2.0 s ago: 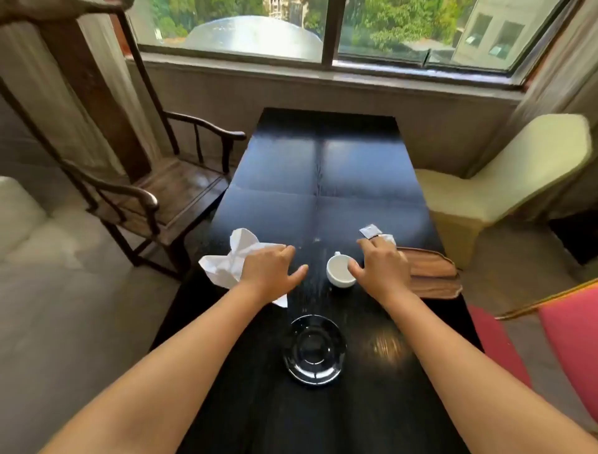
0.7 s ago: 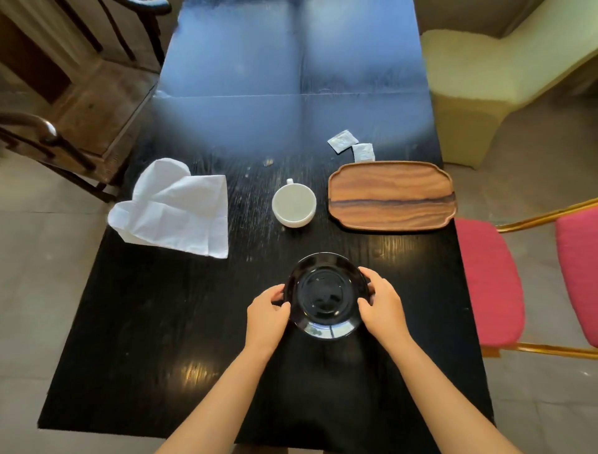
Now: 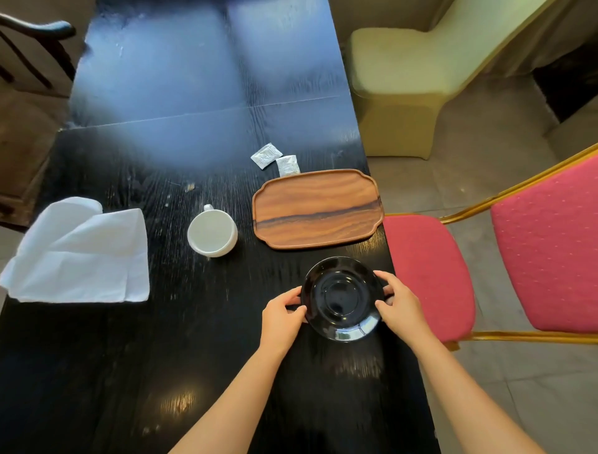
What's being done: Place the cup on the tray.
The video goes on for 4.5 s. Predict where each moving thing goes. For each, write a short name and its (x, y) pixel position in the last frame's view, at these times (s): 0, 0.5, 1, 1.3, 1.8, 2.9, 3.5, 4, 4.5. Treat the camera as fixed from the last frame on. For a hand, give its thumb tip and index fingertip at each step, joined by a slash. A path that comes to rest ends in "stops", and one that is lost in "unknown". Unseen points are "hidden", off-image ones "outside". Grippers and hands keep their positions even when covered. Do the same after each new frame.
white cup: (212, 233) (212, 233) (212, 233) (213, 231) (217, 238) (342, 286) (343, 290) stops
left hand: (303, 309)/(307, 284) (293, 304)/(287, 281) (216, 280)/(207, 238) (212, 272)/(213, 243) (195, 250)/(194, 243) (326, 294)/(326, 274) (324, 293)/(315, 273) (324, 302)/(317, 280) (310, 299)/(305, 282)
right hand: (380, 304)/(371, 273) (374, 289)/(379, 265) (250, 269)/(229, 241) (248, 261)/(236, 254) (247, 252)/(244, 255) (364, 293)/(362, 274) (368, 293)/(366, 275) (367, 297)/(363, 282) (375, 292)/(371, 275)

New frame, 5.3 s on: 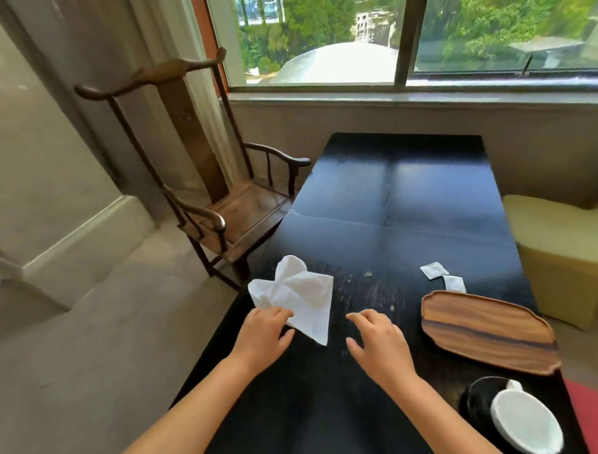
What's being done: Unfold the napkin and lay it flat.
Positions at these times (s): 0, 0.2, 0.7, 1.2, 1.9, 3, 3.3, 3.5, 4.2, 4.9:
white cloth napkin: (297, 296) (297, 296) (293, 293) (281, 293) (309, 218) (316, 334) (315, 360) (312, 377) (307, 393) (307, 393)
left hand: (291, 326)/(292, 308) (253, 317)/(260, 296) (252, 315)/(270, 302) (264, 250)/(259, 252) (253, 135)/(257, 139) (218, 384)/(220, 386) (210, 427)/(211, 425) (198, 450)/(201, 448) outside/(271, 431) (284, 411)/(284, 377)
right hand: (342, 329)/(343, 304) (295, 322)/(303, 299) (278, 309)/(285, 297) (303, 254)/(298, 257) (365, 135)/(363, 140) (341, 441)/(341, 440) outside outside outside/(305, 444) (314, 433)/(333, 404)

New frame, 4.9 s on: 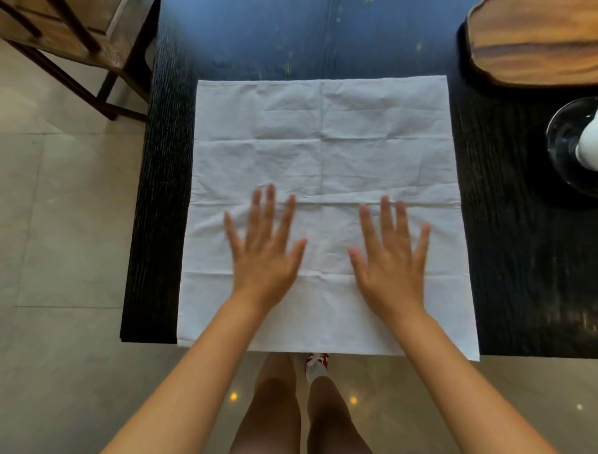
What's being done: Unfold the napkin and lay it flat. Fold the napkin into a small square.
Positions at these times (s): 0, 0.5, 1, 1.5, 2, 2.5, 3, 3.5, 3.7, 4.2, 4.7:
white cloth napkin: (322, 204) (322, 204) (322, 204) (322, 204) (322, 204) (323, 212) (324, 242) (327, 196) (326, 189) (325, 184) (327, 237)
left hand: (302, 235)/(286, 194) (258, 206)/(263, 168) (310, 166)/(318, 123) (241, 98)/(223, 65) (277, 333)/(280, 274) (230, 349)/(250, 315) (219, 355)/(244, 347) (221, 134)/(223, 130) (236, 116)/(238, 116) (234, 110)/(238, 109) (232, 164)/(232, 163)
right hand: (352, 245)/(369, 203) (388, 201)/(393, 161) (329, 155)/(327, 117) (407, 97)/(431, 63) (369, 323)/(366, 271) (403, 363)/(377, 322) (404, 367)/(374, 352) (411, 150)/(412, 149) (398, 132)/(401, 134) (397, 109)/(397, 112) (394, 163)/(398, 168)

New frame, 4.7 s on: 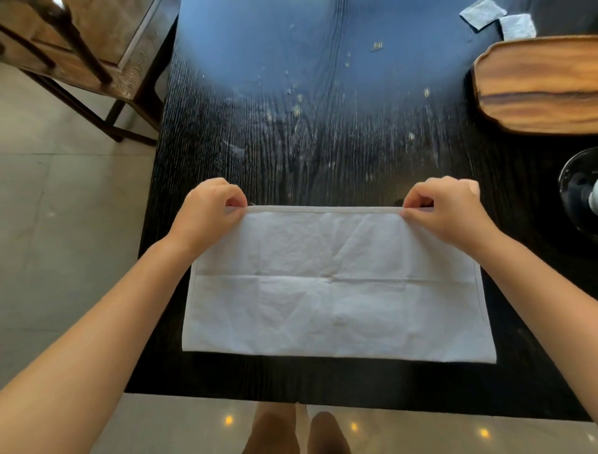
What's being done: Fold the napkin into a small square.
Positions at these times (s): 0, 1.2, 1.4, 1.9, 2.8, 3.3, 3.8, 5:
white cloth napkin: (335, 280) (332, 283) (332, 283) (332, 283) (332, 283) (332, 283) (331, 291) (279, 294)
left hand: (239, 206)/(240, 204) (263, 250)/(243, 208) (264, 249)/(244, 207) (263, 250)/(244, 208) (269, 334)/(251, 277) (348, 354)/(328, 296) (411, 369)/(403, 317) (207, 260)/(210, 258)
right hand: (405, 209)/(408, 214) (335, 255)/(346, 215) (426, 242)/(451, 205) (375, 315)/(390, 272) (421, 319)/(440, 274) (463, 346)/(506, 313) (489, 369)/(488, 351) (192, 345)/(193, 328)

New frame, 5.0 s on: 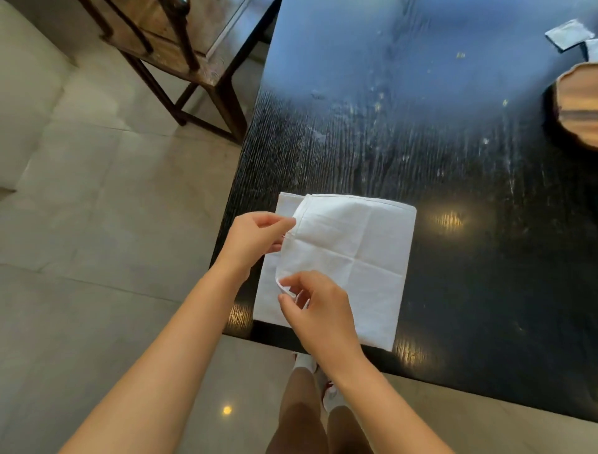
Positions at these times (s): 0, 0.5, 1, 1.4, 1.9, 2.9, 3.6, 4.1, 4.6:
white cloth napkin: (342, 267) (333, 266) (331, 267) (403, 273) (416, 278) (416, 278) (416, 278) (404, 300) (413, 319)
left hand: (292, 223)/(292, 223) (276, 233)/(277, 232) (270, 233)/(273, 233) (347, 243)/(344, 221) (386, 248)/(387, 216) (426, 338)/(427, 285) (403, 367)/(411, 305) (325, 350)/(351, 338) (343, 342)/(343, 325)
right hand: (278, 289)/(278, 276) (274, 309)/(270, 310) (287, 296)/(290, 267) (382, 302)/(389, 260) (410, 243)/(420, 210) (453, 329)/(468, 286) (449, 349)/(454, 300) (467, 397)/(451, 369) (516, 384)/(500, 372)

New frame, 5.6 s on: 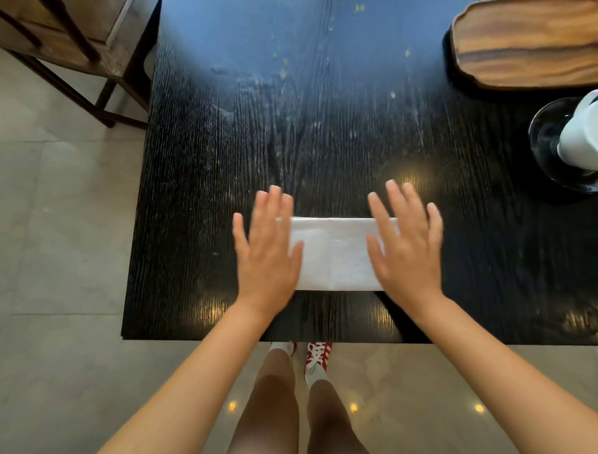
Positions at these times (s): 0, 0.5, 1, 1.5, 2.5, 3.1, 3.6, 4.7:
white cloth napkin: (333, 254) (331, 254) (326, 260) (310, 271) (316, 275) (315, 246) (314, 238) (304, 241)
left hand: (302, 242)/(292, 202) (334, 258)/(331, 216) (294, 256)/(288, 213) (341, 271)/(353, 219) (280, 312)/(289, 280) (279, 271)/(281, 267) (288, 246)/(275, 207) (288, 241)/(263, 212)
right hand: (370, 235)/(372, 200) (341, 255)/(345, 213) (351, 279)/(369, 238) (351, 342)/(330, 316) (339, 331)/(336, 319) (339, 267)/(345, 262) (334, 237)/(346, 209) (316, 243)/(318, 203)

